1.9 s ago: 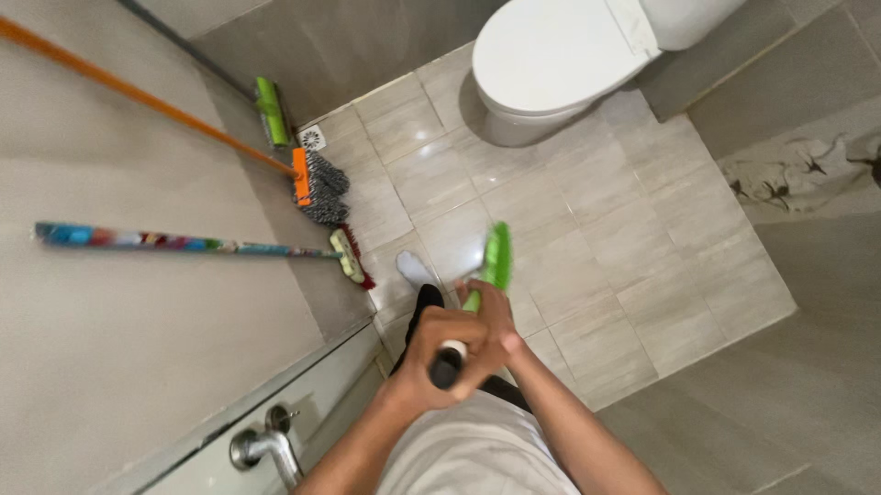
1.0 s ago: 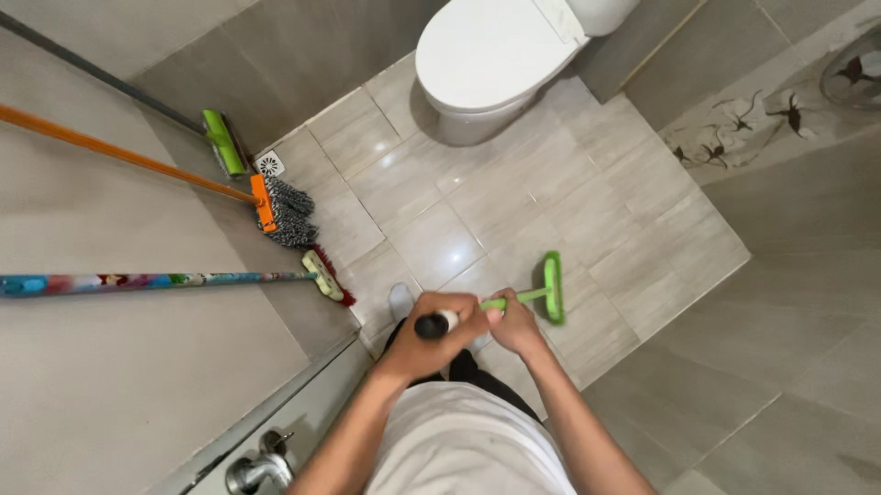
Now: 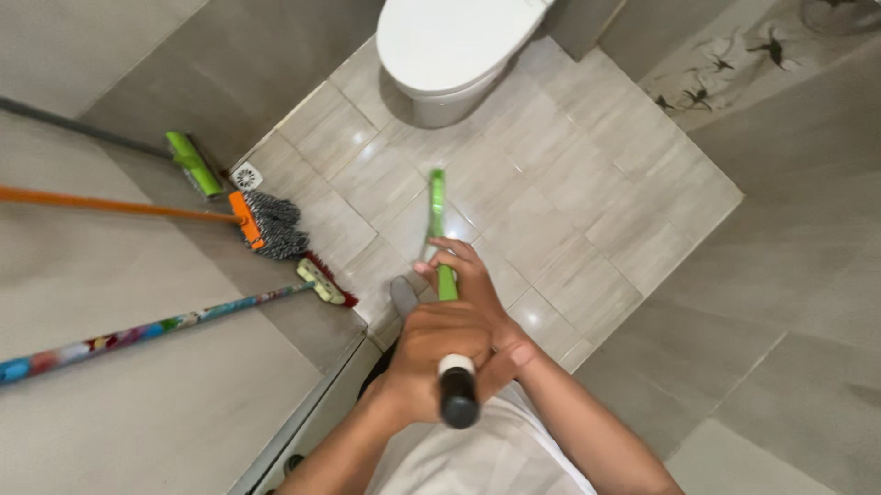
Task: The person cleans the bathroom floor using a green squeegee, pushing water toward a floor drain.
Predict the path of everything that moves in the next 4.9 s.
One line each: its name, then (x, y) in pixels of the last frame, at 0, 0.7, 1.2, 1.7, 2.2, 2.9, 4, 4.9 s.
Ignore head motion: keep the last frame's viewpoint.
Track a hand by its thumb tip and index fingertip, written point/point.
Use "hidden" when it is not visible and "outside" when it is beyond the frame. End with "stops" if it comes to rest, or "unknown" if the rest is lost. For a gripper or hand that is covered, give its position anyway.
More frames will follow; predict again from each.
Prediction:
green long-handled floor brush: (439, 231) (460, 263) (368, 231) (511, 277) (489, 269) (532, 283) (484, 253) (545, 278)
left hand: (514, 352)/(456, 370) (469, 324)/(429, 345) (502, 315)/(453, 335) (507, 295)/(479, 313) (506, 307)/(472, 337) (594, 364)/(533, 388) (626, 364)/(576, 366) (528, 297)/(506, 311)
right hand: (418, 272)/(424, 264) (424, 301)/(432, 285) (369, 250)/(387, 255) (491, 294)/(504, 271) (456, 294)/(456, 288) (493, 277)/(502, 279) (472, 266)/(475, 272) (505, 299)/(514, 289)

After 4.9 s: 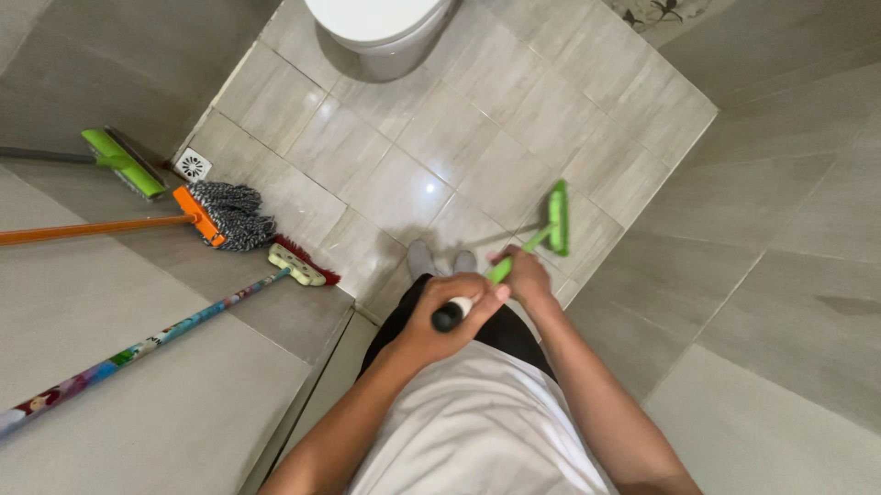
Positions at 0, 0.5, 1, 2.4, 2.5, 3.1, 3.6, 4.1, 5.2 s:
green long-handled floor brush: (523, 250) (430, 256) (570, 280) (462, 251) (487, 248) (494, 271) (485, 326) (594, 378) (563, 383)
left hand: (502, 292)/(480, 309) (614, 373)/(548, 374) (739, 395)/(680, 410) (523, 371)/(473, 391) (506, 332)/(468, 354) (537, 346)/(482, 371) outside (580, 404)/(549, 431) outside
right hand: (487, 270)/(496, 256) (427, 264)/(428, 269) (541, 299)/(541, 282) (455, 289)/(458, 262) (473, 284)/(475, 256) (460, 301)/(469, 285) (463, 323)/(468, 317) (540, 369)/(548, 348) (514, 398)/(519, 362)

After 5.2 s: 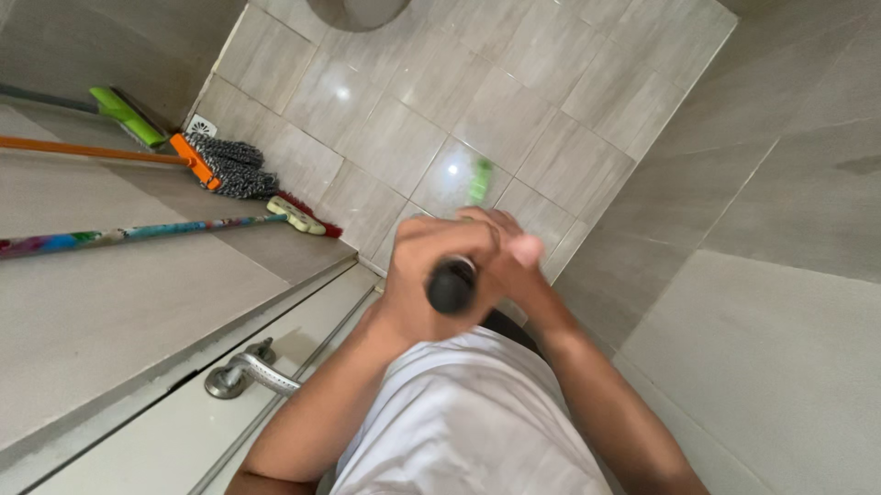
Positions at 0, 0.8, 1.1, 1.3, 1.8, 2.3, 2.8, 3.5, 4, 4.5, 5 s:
green long-handled floor brush: (476, 197) (407, 169) (348, 150) (345, 126) (441, 121) (399, 71) (475, 71) (577, 107) (500, 119) (571, 96) (531, 120)
left hand: (528, 251)/(478, 281) (463, 191)/(406, 231) (476, 200)/(466, 203) (524, 179)/(477, 209) (392, 74)/(380, 126) (524, 73)/(473, 120) (669, 92)/(610, 118) (618, 90)/(587, 129) (696, 130)/(645, 152) (589, 54)/(539, 112) (534, 97)/(498, 150)
right hand: (450, 248)/(454, 211) (399, 202)/(407, 211) (362, 163)/(360, 145) (368, 153)/(366, 139) (439, 152)/(455, 123) (405, 119)/(401, 101) (453, 115)/(459, 109) (538, 155)/(542, 117) (482, 137)/(482, 131) (546, 135)/(541, 101) (513, 154)/(500, 124)

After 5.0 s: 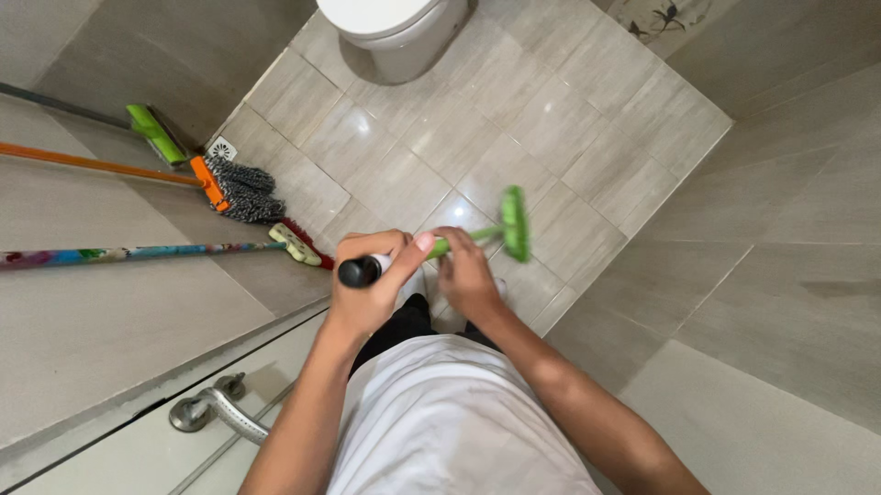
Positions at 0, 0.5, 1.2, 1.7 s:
green long-handled floor brush: (447, 243) (395, 246) (558, 204) (569, 169)
left hand: (426, 241)/(394, 280) (549, 294)/(492, 310) (499, 223)/(488, 233) (578, 193)/(557, 201)
right hand: (445, 260)/(435, 233) (393, 254)/(393, 240) (513, 207)/(517, 207) (547, 207)/(550, 189)

